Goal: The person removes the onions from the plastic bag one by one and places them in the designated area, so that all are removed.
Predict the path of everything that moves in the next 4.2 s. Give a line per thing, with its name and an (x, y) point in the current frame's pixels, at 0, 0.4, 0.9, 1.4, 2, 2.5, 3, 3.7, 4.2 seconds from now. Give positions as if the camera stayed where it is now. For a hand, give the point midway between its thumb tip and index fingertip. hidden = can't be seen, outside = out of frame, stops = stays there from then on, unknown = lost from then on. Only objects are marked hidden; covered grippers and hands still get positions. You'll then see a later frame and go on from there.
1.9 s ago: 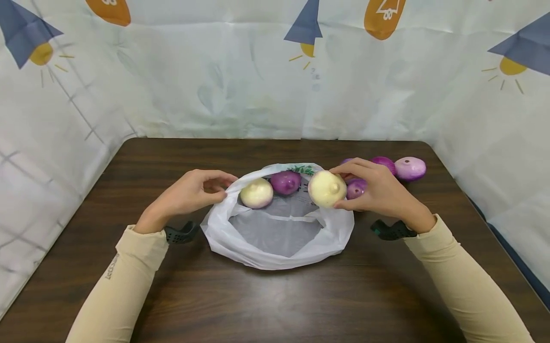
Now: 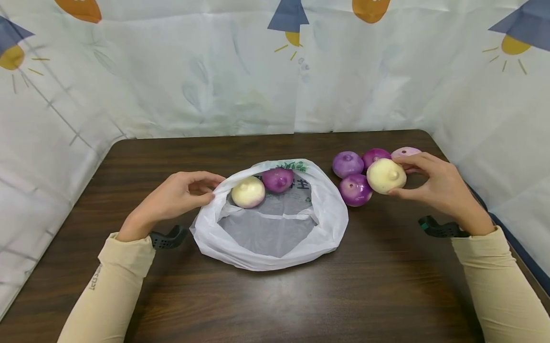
cream peeled onion: (386, 176) (392, 177) (392, 181) (389, 187) stops
right hand: (389, 179) (393, 180) (392, 183) (386, 189) (384, 189) (386, 187) (388, 183) (366, 175) (338, 172)

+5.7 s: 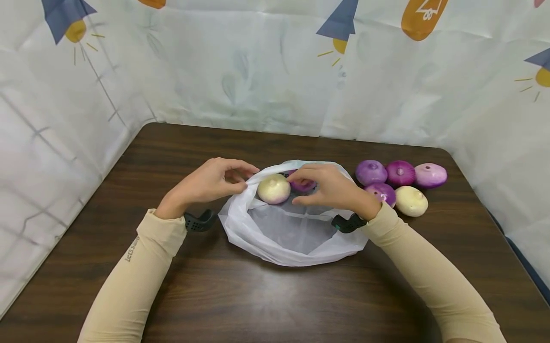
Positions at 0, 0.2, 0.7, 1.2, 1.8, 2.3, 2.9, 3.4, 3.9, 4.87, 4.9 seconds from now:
cream onion with purple-tinged base: (273, 189) (273, 189) (273, 189) (272, 190) (272, 191) (271, 193) (270, 196) (279, 194) (294, 193) (341, 181) (343, 180)
right hand: (283, 194) (276, 191) (266, 187) (265, 188) (262, 191) (260, 196) (261, 200) (271, 199) (288, 198) (342, 187) (345, 186)

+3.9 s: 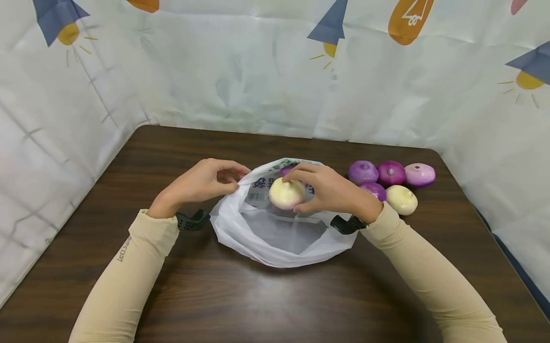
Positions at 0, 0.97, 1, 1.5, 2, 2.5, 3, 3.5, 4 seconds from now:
cream onion with purple-tinged base: (287, 193) (336, 181) (338, 180) (372, 175) (399, 173) (418, 174) (434, 176) (441, 182) (439, 192)
right hand: (281, 197) (334, 186) (336, 186) (372, 181) (399, 179) (419, 180) (435, 180) (438, 187) (436, 194)

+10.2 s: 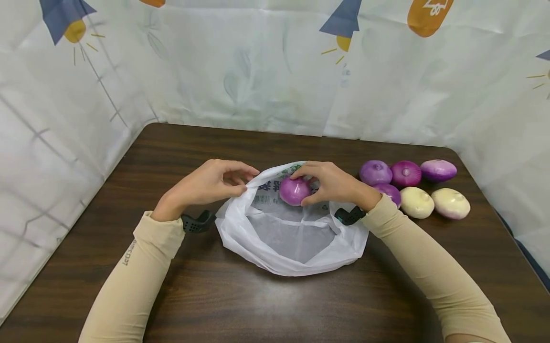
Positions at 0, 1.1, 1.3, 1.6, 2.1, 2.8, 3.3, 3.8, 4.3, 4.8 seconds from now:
purple peeled onion: (295, 191) (298, 195) (303, 194) (310, 192) (323, 187) (347, 186) (368, 192) (385, 204) (394, 223) (393, 237)
right hand: (287, 193) (294, 198) (299, 197) (306, 195) (322, 190) (350, 191) (370, 196) (389, 211) (397, 231) (394, 242)

